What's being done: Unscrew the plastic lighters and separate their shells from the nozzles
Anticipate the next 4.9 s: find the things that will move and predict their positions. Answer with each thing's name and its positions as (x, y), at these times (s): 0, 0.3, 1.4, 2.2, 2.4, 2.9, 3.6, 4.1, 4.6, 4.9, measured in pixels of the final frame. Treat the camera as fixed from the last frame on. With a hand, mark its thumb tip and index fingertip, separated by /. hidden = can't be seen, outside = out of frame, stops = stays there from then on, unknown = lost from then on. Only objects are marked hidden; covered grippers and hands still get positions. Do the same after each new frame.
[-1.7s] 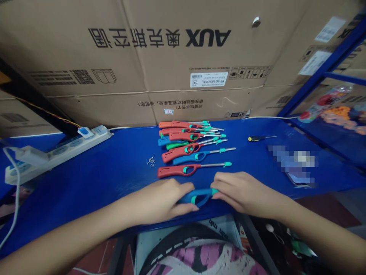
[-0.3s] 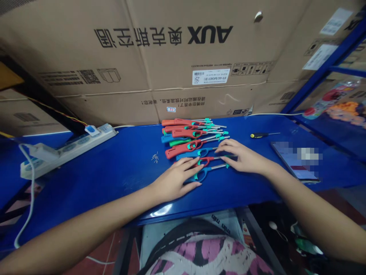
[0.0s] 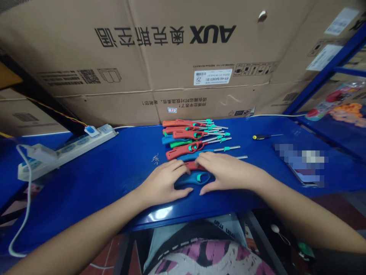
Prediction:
blue lighter shell: (193, 179) (193, 181) (194, 179) (194, 182) (194, 182) (195, 183) (196, 174) (179, 149) (155, 143) (174, 160)
metal nozzle with wires: hidden hidden hidden hidden hidden hidden (239, 176) (194, 156) stops
left hand: (192, 188)/(192, 174) (189, 187)/(193, 179) (190, 185)/(193, 176) (192, 187)/(197, 176) (192, 187)/(196, 177) (194, 188)/(197, 179) (193, 182)/(194, 170) (182, 164)/(181, 151) (167, 152)/(162, 147) (191, 175)/(182, 156)
right hand: (201, 194)/(200, 172) (199, 189)/(198, 175) (200, 190)/(198, 172) (199, 193)/(195, 174) (198, 194)/(198, 177) (200, 197)/(195, 177) (212, 175)/(210, 171) (201, 158)/(201, 160) (201, 150)/(206, 156) (200, 151)/(200, 156)

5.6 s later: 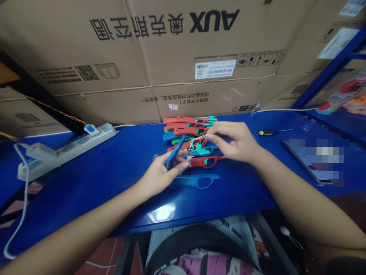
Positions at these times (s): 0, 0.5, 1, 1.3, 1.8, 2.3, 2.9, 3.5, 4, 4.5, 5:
blue lighter shell: (174, 154) (163, 144) (166, 148) (189, 178) (164, 179) (132, 132) (137, 133) (138, 128) stops
red lighter shell: (201, 162) (201, 162) (201, 162) (201, 162) (201, 162) (201, 162) (201, 162) (201, 162) (191, 170) (194, 169) (189, 157)
metal nozzle with wires: (197, 142) (190, 147) (184, 160) (213, 177) (214, 173) (211, 173) (243, 118) (240, 114) (252, 115) stops
left hand: (191, 164)/(189, 159) (190, 158)/(183, 155) (191, 162)/(188, 153) (193, 189)/(193, 172) (159, 192)/(161, 183) (135, 140)/(134, 133) (130, 140)/(130, 134) (130, 133)/(129, 128) (134, 123)/(138, 125) (194, 176)/(196, 166) (189, 165)/(189, 156)
right hand: (207, 138)/(207, 144) (200, 143)/(202, 151) (195, 160)/(200, 166) (217, 174)/(223, 179) (221, 180)/(225, 175) (218, 176)/(222, 176) (242, 121)/(245, 123) (234, 122)/(230, 113) (205, 178)/(207, 164) (202, 180)/(205, 167) (207, 163)/(208, 164)

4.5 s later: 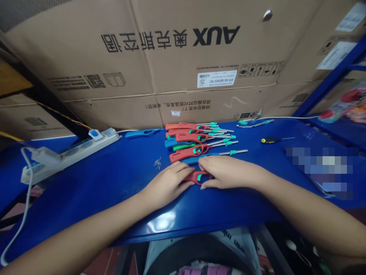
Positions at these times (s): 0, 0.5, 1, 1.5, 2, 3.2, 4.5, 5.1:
red lighter shell: (196, 177) (191, 165) (180, 160) (185, 167) (173, 154) (184, 170) (145, 139) (141, 141)
blue lighter shell: (192, 160) (192, 160) (192, 160) (192, 160) (192, 160) hidden (192, 162) (195, 175)
metal nozzle with wires: hidden (236, 176) (205, 165) (201, 158) (200, 154) (204, 164) (262, 130) (262, 130)
left hand: (195, 184)/(198, 174) (191, 173)/(191, 164) (186, 171)/(181, 159) (184, 173)/(183, 171) (185, 164)/(179, 163) (187, 182)/(188, 164) (142, 143)/(145, 136) (186, 172)/(189, 162)
right hand: (203, 189)/(206, 175) (209, 171)/(210, 172) (208, 164)/(210, 166) (205, 159)/(202, 163) (209, 151)/(211, 157) (205, 171)/(206, 168) (205, 172)/(202, 158) (205, 184)/(204, 169)

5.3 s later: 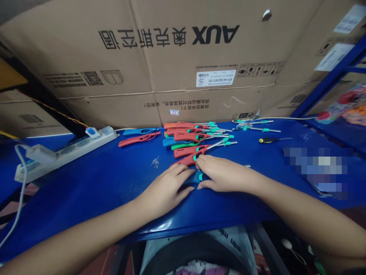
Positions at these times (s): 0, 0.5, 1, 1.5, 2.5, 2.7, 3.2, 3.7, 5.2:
blue lighter shell: (196, 178) (193, 179) (194, 167) (177, 145) (166, 146) (174, 155) (187, 169) (191, 189) (139, 143)
red lighter shell: (186, 160) (186, 160) (186, 160) (186, 160) (186, 160) (186, 160) (186, 160) (186, 160) (195, 177)
metal nozzle with wires: hidden hidden (235, 176) (198, 162) (198, 138) (189, 164) (230, 140) (248, 129) (267, 130)
left hand: (193, 187)/(199, 174) (190, 185)/(194, 176) (191, 176)/(190, 167) (178, 160)/(176, 152) (184, 158)/(179, 159) (192, 168)/(188, 165) (188, 182)/(191, 162) (176, 193)/(191, 185) (133, 147)/(134, 142)
right hand: (200, 188)/(199, 172) (193, 188)/(195, 175) (206, 173)/(207, 168) (203, 159)/(205, 164) (199, 151)/(203, 150) (191, 174)/(190, 169) unknown

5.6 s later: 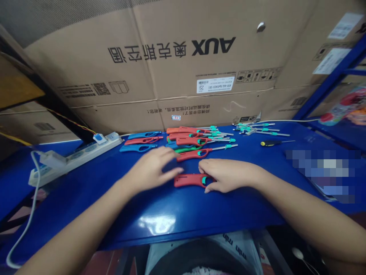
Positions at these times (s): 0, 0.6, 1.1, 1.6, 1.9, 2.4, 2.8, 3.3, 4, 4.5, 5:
red lighter shell: (192, 180) (196, 178) (190, 160) (182, 168) (180, 161) (174, 155) (184, 165) (186, 168) (196, 176) (174, 148) (145, 132)
red lighter shell: (192, 155) (192, 155) (192, 155) (192, 155) (192, 155) (192, 155) (192, 155) (192, 155) (192, 155) (192, 155) (193, 168)
metal nozzle with wires: hidden hidden (202, 160) (199, 160) (201, 157) (190, 159) (199, 157) (200, 161) (256, 132) (274, 137) (274, 137)
left hand: (179, 171)/(180, 160) (195, 182)/(195, 176) (189, 169)/(190, 162) (191, 173)/(187, 171) (186, 166)/(180, 167) (193, 166)/(190, 168) (192, 182)/(188, 161) (185, 182)/(186, 162) (189, 183)/(198, 169) (169, 157)/(176, 146) (144, 134)/(146, 132)
right hand: (207, 194)/(206, 179) (206, 189)/(204, 175) (206, 163)/(207, 168) (204, 159)/(208, 164) (209, 154)/(210, 159) (187, 176)/(190, 162) (199, 167)/(196, 163) (205, 164)/(201, 162) (248, 136)/(246, 132) (218, 145)/(214, 143) (208, 172)/(207, 170)

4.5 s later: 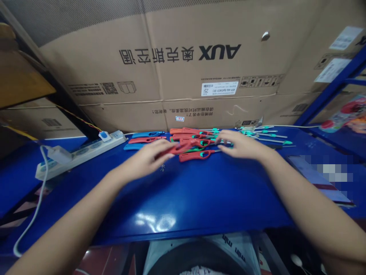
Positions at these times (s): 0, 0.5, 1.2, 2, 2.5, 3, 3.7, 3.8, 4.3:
red lighter shell: (178, 148) (149, 132) stops
red lighter shell: (195, 156) (196, 168) (204, 178) (200, 179) (200, 172) (198, 167) (191, 164) (193, 169) (181, 149)
metal nozzle with wires: hidden hidden hidden hidden hidden hidden (203, 166) (203, 165) (212, 150)
left hand: (173, 157)/(180, 146) (148, 134)/(150, 132) (202, 191)/(201, 176) (199, 184)/(199, 178) (198, 178)/(199, 171) (198, 174)/(197, 167) (196, 174)/(192, 168) (198, 176)/(192, 174) (193, 158)/(190, 156)
right hand: (220, 147)/(216, 145) (210, 173)/(209, 171) (210, 187)/(210, 175) (207, 187)/(207, 179) (206, 183)/(206, 170) (208, 164)/(209, 165) (208, 160)/(208, 164) (208, 160)/(209, 164) (218, 145)/(219, 150)

